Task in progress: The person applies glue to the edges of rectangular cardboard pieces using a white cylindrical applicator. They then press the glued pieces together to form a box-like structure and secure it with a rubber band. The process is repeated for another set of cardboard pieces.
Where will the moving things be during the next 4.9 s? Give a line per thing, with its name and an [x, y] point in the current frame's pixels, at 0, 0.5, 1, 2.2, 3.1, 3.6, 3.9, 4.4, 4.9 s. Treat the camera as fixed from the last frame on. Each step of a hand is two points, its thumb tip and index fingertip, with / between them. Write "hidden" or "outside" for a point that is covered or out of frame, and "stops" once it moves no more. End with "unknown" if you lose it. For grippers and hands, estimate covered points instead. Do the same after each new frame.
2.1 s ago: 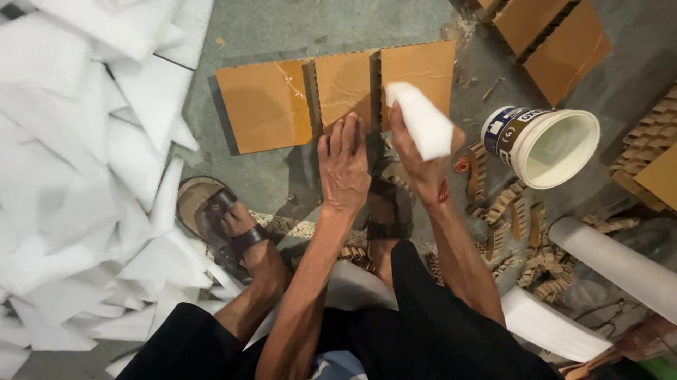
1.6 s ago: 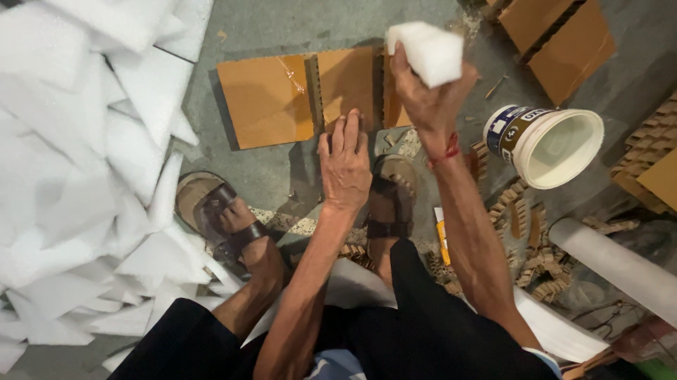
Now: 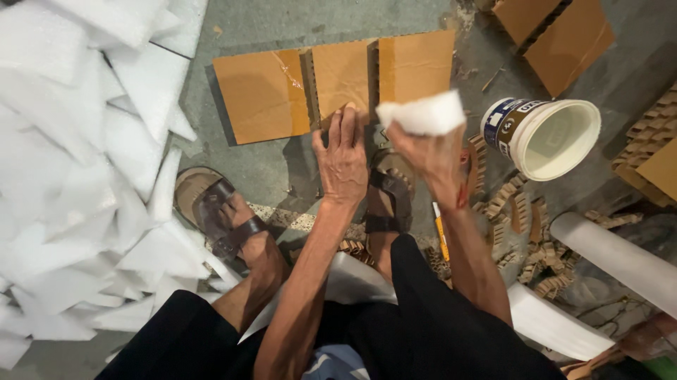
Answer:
three-panel brown honeycomb cardboard piece: [341, 82] [341, 82] [341, 82] [341, 82] [346, 82] [348, 84] [348, 84] [351, 96] [352, 96]
white foam glue applicator stick: [423, 114] [606, 249] [573, 259] [509, 210] [527, 211] [527, 211] [527, 211] [518, 220] [537, 256]
left hand: [356, 144]/[354, 113] [353, 144]/[357, 110] [354, 142]/[362, 109] [357, 147]/[362, 114] [361, 145]/[358, 114] [360, 146]/[359, 118] [344, 83]/[354, 42] [343, 85]/[338, 42] [351, 85]/[352, 19]
right hand: [390, 117]/[402, 108] [553, 206]/[569, 193] [555, 275]/[577, 261] [494, 223]/[506, 221] [415, 86]/[454, 66] [458, 113]/[496, 89] [460, 221]/[467, 216] [479, 214]/[487, 212] [474, 247]/[485, 243]

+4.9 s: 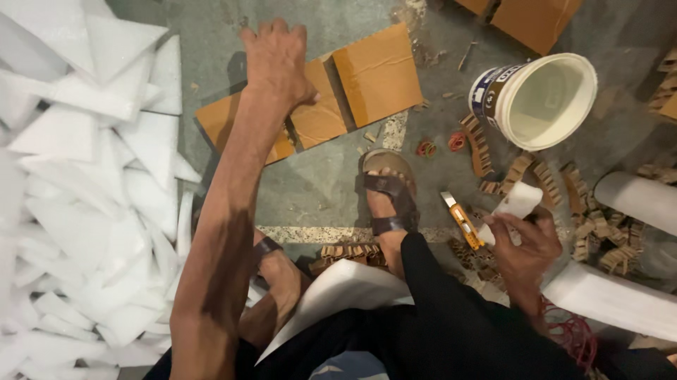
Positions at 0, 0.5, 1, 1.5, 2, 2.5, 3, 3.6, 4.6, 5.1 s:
three-panel brown honeycomb cardboard piece: [315, 106] [317, 102] [318, 117] [328, 113] [333, 119] [339, 120] [337, 134] [329, 129] [330, 114] [315, 109]
white foam glue applicator stick: [512, 211] [574, 182] [617, 105] [668, 92] [621, 118] [477, 145] [459, 119] [448, 138] [495, 142] [470, 147]
left hand: [315, 96]/[294, 39] [320, 97]/[304, 49] [320, 116]/[310, 87] [321, 107]/[313, 85] [330, 111]/[321, 86] [337, 117]/[338, 95] [339, 131]/[341, 117] [335, 128]/[341, 105] [333, 117]/[338, 89] [310, 108]/[314, 79]
right hand: [489, 218]/[499, 211] [539, 193]/[567, 169] [550, 105]/[577, 93] [587, 101]/[603, 92] [578, 127]/[562, 125] [420, 153]/[430, 133] [396, 125]/[406, 105] [407, 144]/[409, 125] [432, 140]/[440, 125] [426, 142]/[435, 134]

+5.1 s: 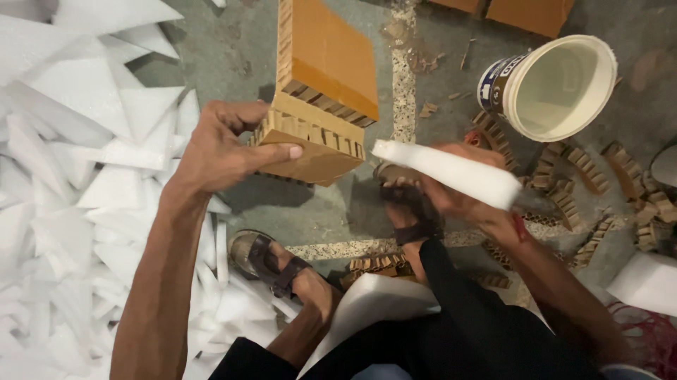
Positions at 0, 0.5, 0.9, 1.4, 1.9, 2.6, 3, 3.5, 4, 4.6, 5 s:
three-panel brown honeycomb cardboard piece: [312, 142] [298, 148] [305, 119] [294, 117] [294, 117] [293, 115] [295, 112] [289, 113] [295, 116] [306, 137] [307, 136]
white foam glue applicator stick: [449, 172] [461, 172] [582, 193] [635, 210] [540, 194] [516, 173] [492, 163] stops
left hand: [293, 152]/[295, 124] [282, 154]/[283, 116] [296, 124]/[274, 53] [215, 160]/[161, 153] [237, 176]/[204, 172] [240, 173]/[225, 176] [244, 171]/[223, 177] [243, 156]/[224, 153] [248, 160]/[228, 154] [261, 180]/[253, 170] [267, 179]/[262, 172]
right hand: [419, 163]/[426, 154] [434, 155]/[434, 144] [536, 178]/[564, 162] [597, 214]/[643, 174] [548, 229]/[552, 179] [504, 206]/[511, 202] [377, 102]/[399, 49] [334, 98]/[357, 48] [337, 102]/[340, 61] [339, 129]/[357, 93] [331, 131]/[344, 91]

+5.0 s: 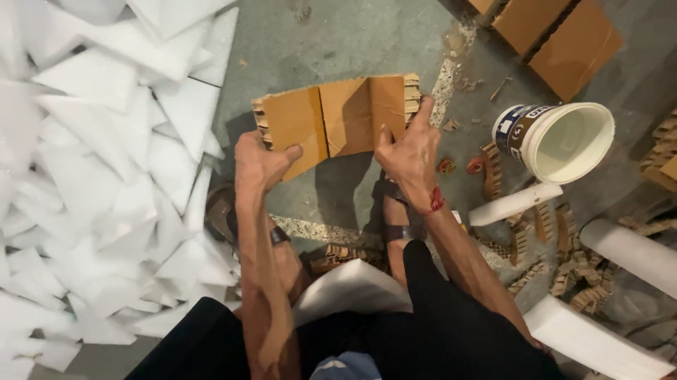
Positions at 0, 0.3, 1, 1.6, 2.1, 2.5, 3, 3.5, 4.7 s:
left hand: [295, 146]/[286, 137] [308, 133]/[290, 127] [307, 138]/[298, 127] [309, 137]/[301, 128] [327, 133]/[312, 111] [331, 132]/[317, 113] [331, 129]/[322, 115] stops
right hand: [388, 125]/[421, 94] [386, 121]/[416, 96] [378, 122]/[404, 90] [381, 123]/[406, 93] [377, 123]/[401, 92] [378, 115]/[385, 105] [377, 119]/[386, 75] [378, 120]/[381, 77] [376, 123]/[372, 102]

